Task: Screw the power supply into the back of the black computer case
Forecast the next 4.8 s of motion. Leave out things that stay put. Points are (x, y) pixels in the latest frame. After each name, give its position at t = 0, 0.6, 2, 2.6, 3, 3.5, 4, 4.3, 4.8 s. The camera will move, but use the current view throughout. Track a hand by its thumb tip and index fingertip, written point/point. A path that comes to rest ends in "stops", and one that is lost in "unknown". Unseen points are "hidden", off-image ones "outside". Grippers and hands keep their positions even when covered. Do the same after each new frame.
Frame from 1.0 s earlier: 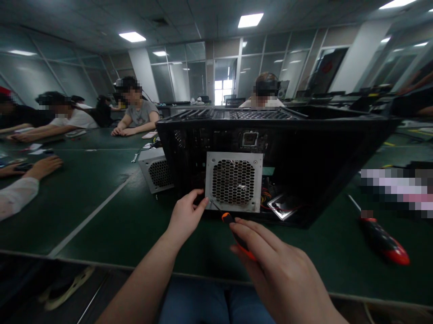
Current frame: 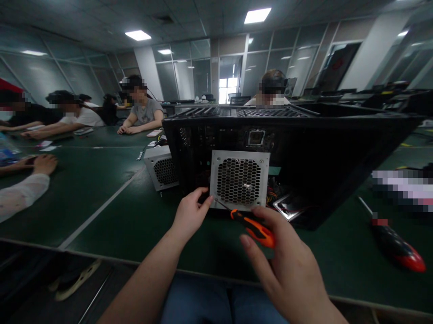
orange and black screwdriver: (248, 223) (236, 229) (239, 230) (242, 230) (232, 217) (230, 219) (233, 228) stops
right hand: (246, 231)/(250, 215) (248, 241)/(232, 227) (241, 239)/(238, 220) (242, 239)/(242, 221) (249, 237)/(232, 221) (260, 242)/(233, 230) (247, 241)/(232, 232) (245, 237)/(232, 229) (240, 238)/(233, 227)

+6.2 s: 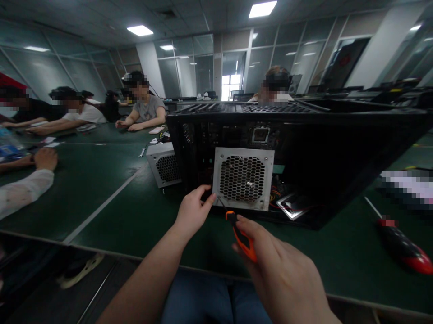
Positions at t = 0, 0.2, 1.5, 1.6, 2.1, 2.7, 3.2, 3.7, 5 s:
orange and black screwdriver: (237, 229) (238, 229) (235, 223) (235, 222) (237, 224) (231, 224) (222, 223) (227, 229) (227, 216)
right hand: (252, 238)/(239, 226) (248, 237)/(239, 224) (254, 236)/(235, 224) (252, 236)/(236, 226) (241, 234)/(235, 223) (239, 248)/(227, 232) (228, 241)/(213, 232) (228, 239)/(223, 229) (239, 245)/(222, 238)

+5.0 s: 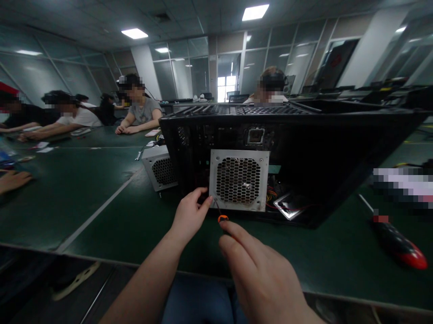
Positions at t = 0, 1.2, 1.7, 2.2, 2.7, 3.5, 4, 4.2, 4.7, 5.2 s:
orange and black screwdriver: (223, 220) (251, 220) (232, 230) (264, 239) outside (362, 235) stops
large red and black screwdriver: (392, 238) (392, 238) (392, 238) (392, 238) (392, 238) (392, 231) (367, 240) (353, 246) (299, 265) (262, 272)
left hand: (212, 196)/(210, 192) (211, 196)/(209, 191) (212, 196)/(209, 192) (212, 196)/(209, 191) (212, 197)/(208, 192) (206, 213)/(200, 199) (206, 212)/(205, 201) (205, 213)/(205, 201) (206, 214)/(206, 206) (210, 218)/(208, 201)
right hand: (235, 249)/(219, 242) (250, 214)/(261, 230) (240, 254)/(228, 238) (287, 258)/(278, 244) outside/(432, 255) (385, 213)/(399, 219) unknown

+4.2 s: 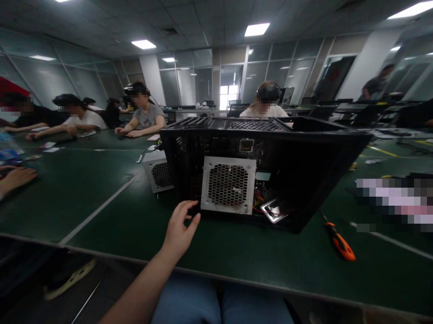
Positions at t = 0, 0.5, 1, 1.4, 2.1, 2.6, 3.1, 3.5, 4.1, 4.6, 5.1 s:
large red and black screwdriver: (321, 245) (268, 255) (238, 262) (232, 259) (215, 257) (216, 256) (214, 262) (202, 265) (163, 217) (154, 214) (163, 233)
left hand: (197, 213)/(197, 203) (197, 215)/(199, 207) (201, 218)/(200, 203) (200, 218)/(201, 203) (198, 217)/(200, 205) (201, 235)/(209, 222) (204, 240)/(213, 231) (195, 255)/(207, 240) (181, 215)/(167, 205) (149, 211)/(137, 197) (165, 228)/(146, 220)

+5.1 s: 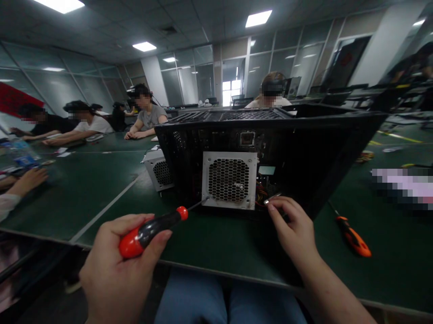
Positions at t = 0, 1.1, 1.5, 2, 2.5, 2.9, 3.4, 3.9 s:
large red and black screwdriver: (160, 229) (164, 227) (162, 228) (168, 232) (166, 237) (168, 233) (175, 242) (180, 243)
left hand: (160, 224)/(142, 216) (164, 245)/(160, 217) (159, 224)/(150, 220) (167, 238)/(161, 232) (170, 245)/(160, 230) (167, 233)/(151, 226) (163, 262)/(174, 255) (173, 258)/(189, 245)
right hand: (269, 205)/(267, 207) (267, 207)/(266, 211) (267, 207)/(266, 211) (267, 208)/(266, 212) (265, 207)/(264, 211) (266, 208)/(264, 212) (265, 208)/(264, 213) (257, 229)/(253, 215)

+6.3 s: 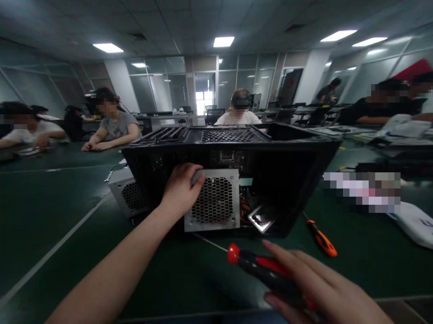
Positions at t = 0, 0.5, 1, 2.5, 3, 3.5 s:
large red and black screwdriver: hidden (357, 194) (347, 189) (130, 250) (151, 234) (165, 200)
black computer case: (232, 181) (219, 186) (205, 185) hidden (229, 182) (227, 167)
grey power supply with honeycomb grille: (212, 200) (212, 202) (212, 202) (212, 202) (212, 199) (211, 177)
left hand: (203, 176)/(201, 171) (156, 202)/(142, 186) (153, 203)/(150, 211) (141, 234)/(145, 210) (157, 220)/(164, 204) (172, 195)/(180, 182)

